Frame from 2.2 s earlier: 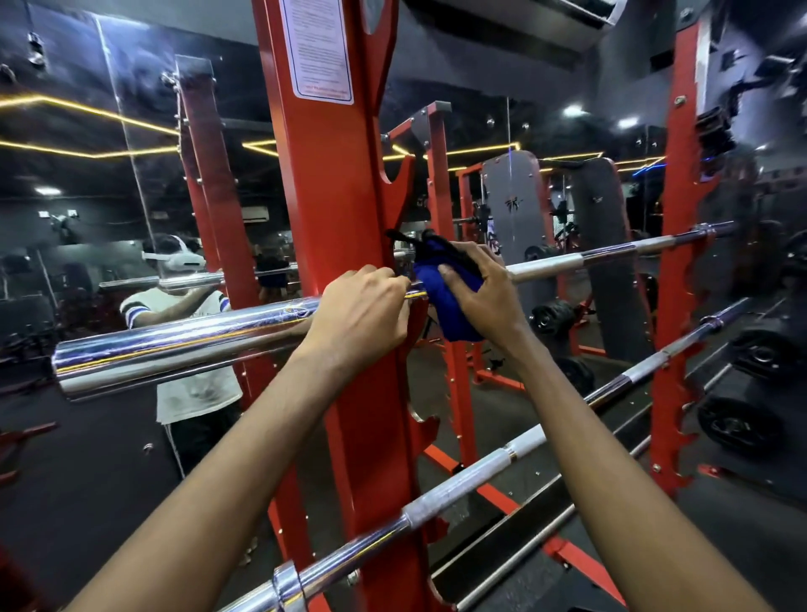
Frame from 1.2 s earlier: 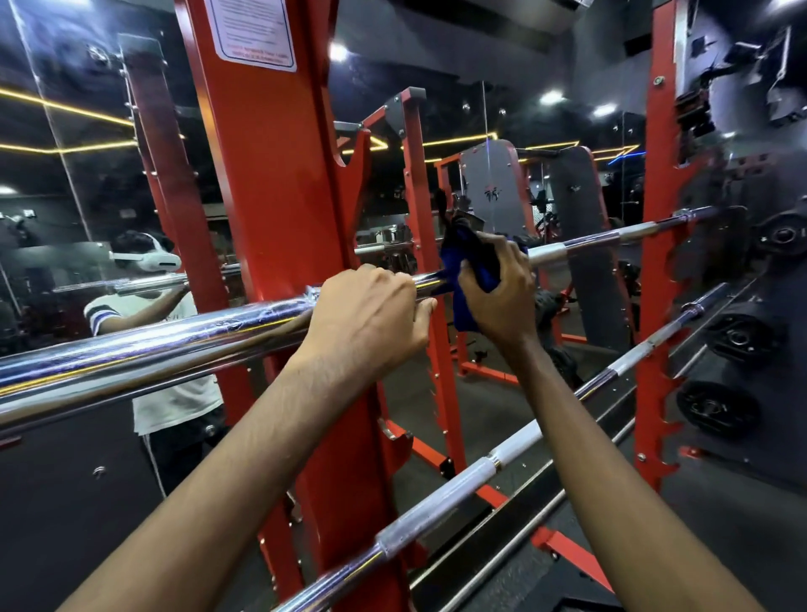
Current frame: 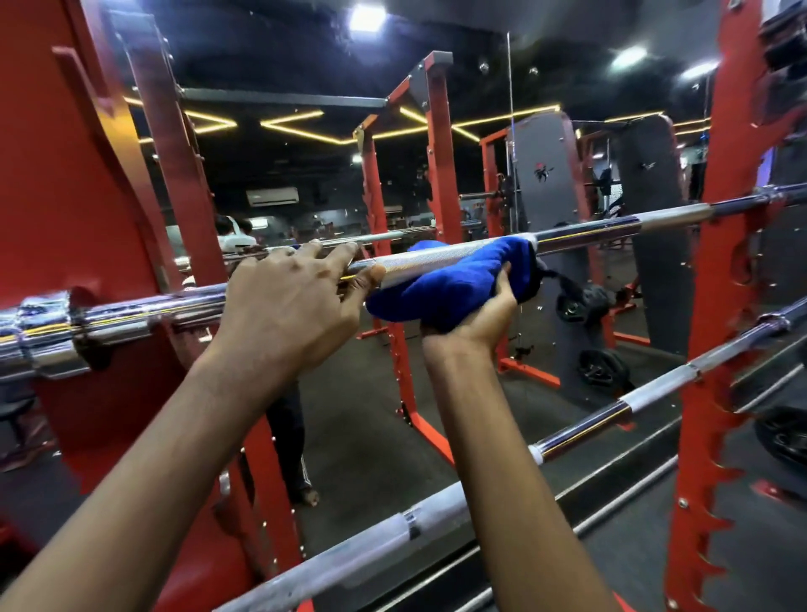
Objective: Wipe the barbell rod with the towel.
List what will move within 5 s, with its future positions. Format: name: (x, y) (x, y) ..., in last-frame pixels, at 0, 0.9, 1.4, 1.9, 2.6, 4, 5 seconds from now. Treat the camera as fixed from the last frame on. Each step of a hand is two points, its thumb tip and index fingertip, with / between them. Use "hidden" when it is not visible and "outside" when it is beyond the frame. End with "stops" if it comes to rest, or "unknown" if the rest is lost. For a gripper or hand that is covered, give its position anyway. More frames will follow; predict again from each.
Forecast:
blue and black towel: (454, 283) (490, 252) (518, 239) (535, 233) (578, 230) (563, 266) (657, 218)
left hand: (376, 267)/(350, 239) (433, 245)/(421, 240) (444, 258)/(418, 236) (480, 239)/(477, 220) (535, 240)/(518, 229) (560, 226)/(525, 213) (606, 218)/(573, 238)
right hand: (496, 266)/(460, 253) (487, 241)/(506, 230) (513, 254)/(529, 212) (524, 230)/(534, 208) (576, 221)/(582, 216) (589, 262)/(570, 251) (636, 217)/(646, 199)

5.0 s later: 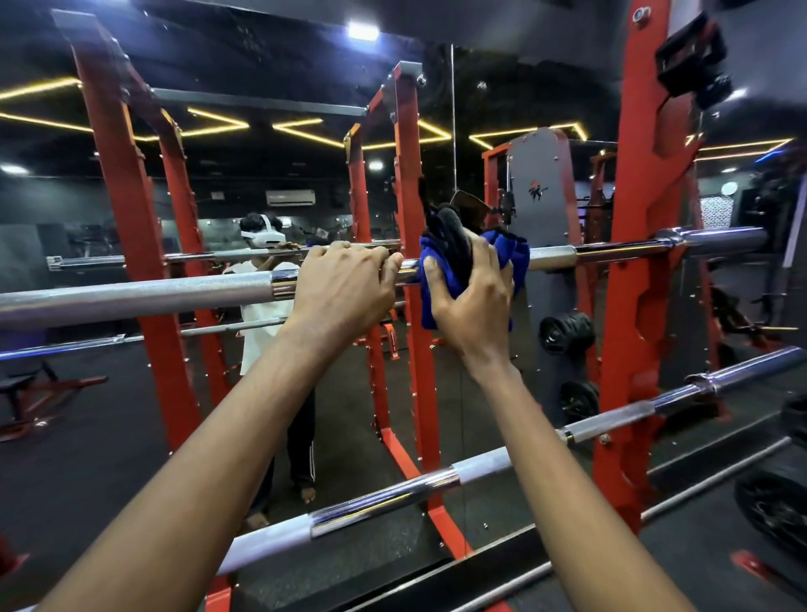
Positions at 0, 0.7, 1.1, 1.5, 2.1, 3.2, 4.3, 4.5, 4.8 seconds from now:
blue and black towel: (460, 262) (505, 261) (519, 258) (554, 273) (539, 282) (638, 248) (629, 268) (628, 271) (639, 250)
left hand: (394, 258)/(376, 276) (405, 262)/(390, 249) (471, 272)/(474, 234) (483, 266)/(486, 232) (480, 258)/(479, 245) (574, 249)/(570, 218) unknown
right hand: (431, 260)/(452, 238) (497, 250)/(511, 240) (512, 252)/(536, 242) (579, 250)/(579, 256) (559, 273)/(545, 266) (626, 234)/(644, 223) unknown

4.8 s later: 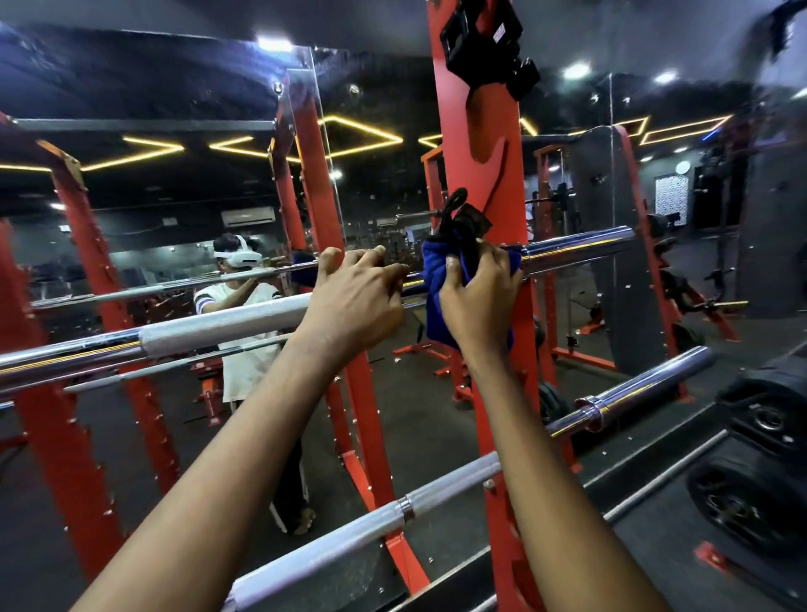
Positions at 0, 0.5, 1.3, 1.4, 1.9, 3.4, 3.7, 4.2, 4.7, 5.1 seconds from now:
blue and black towel: (460, 275) (526, 273) (566, 261) (554, 263) (570, 253) (611, 244) (607, 237) (619, 234) (599, 268) (575, 282)
left hand: (398, 278)/(407, 262) (449, 272)/(445, 260) (519, 278)/(514, 232) (523, 275)/(516, 230) (524, 268)/(512, 236) (542, 255)/(527, 246) (557, 249)/(538, 252) (572, 250)/(552, 246) (578, 241)/(562, 232) (578, 239)/(568, 218)
right hand: (451, 261)/(466, 250) (541, 236)/(545, 232) (563, 246)/(579, 238) (544, 254)/(567, 234) (563, 252)/(586, 234) (590, 226)/(596, 218) (595, 219)/(599, 224) (625, 217)/(624, 215) (619, 244)/(573, 242) (593, 259)/(562, 249)

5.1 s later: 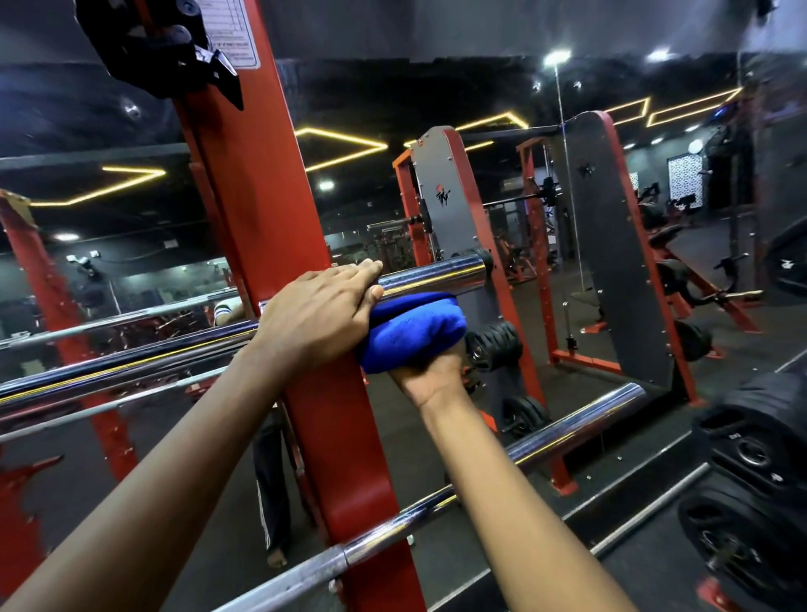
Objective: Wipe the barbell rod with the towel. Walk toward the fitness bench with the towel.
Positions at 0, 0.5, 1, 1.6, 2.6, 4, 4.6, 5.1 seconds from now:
blue and black towel: (411, 331) (462, 303) (567, 325) outside hidden hidden hidden hidden
left hand: (379, 284)/(382, 252) (383, 285)/(389, 249) (486, 310)/(503, 274) (723, 367)/(742, 334) outside unknown
right hand: (428, 301)/(397, 287) (465, 287)/(486, 287) (572, 288)/(584, 302) outside unknown

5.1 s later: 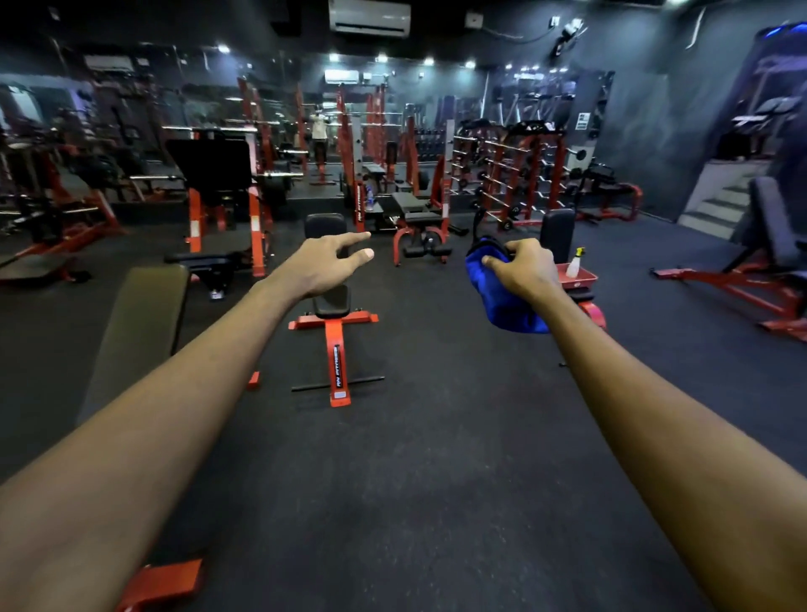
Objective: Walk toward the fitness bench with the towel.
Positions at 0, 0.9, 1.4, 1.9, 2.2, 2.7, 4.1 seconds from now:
blue and black towel: (502, 290) (583, 231) (584, 209) (598, 195) (599, 194) (598, 191) (580, 235)
left hand: (372, 250)/(370, 234) (477, 199)/(482, 186) (511, 188)/(516, 177) (538, 181)/(540, 172) (546, 183)/(549, 175) (556, 181)/(558, 175) (563, 223)/(562, 222)
right hand: (485, 257)/(496, 266) (575, 203)/(582, 210) (581, 188)/(586, 194) (594, 178)/(598, 182) (597, 180)/(600, 184) (596, 179)/(598, 182) (578, 228)/(579, 231)

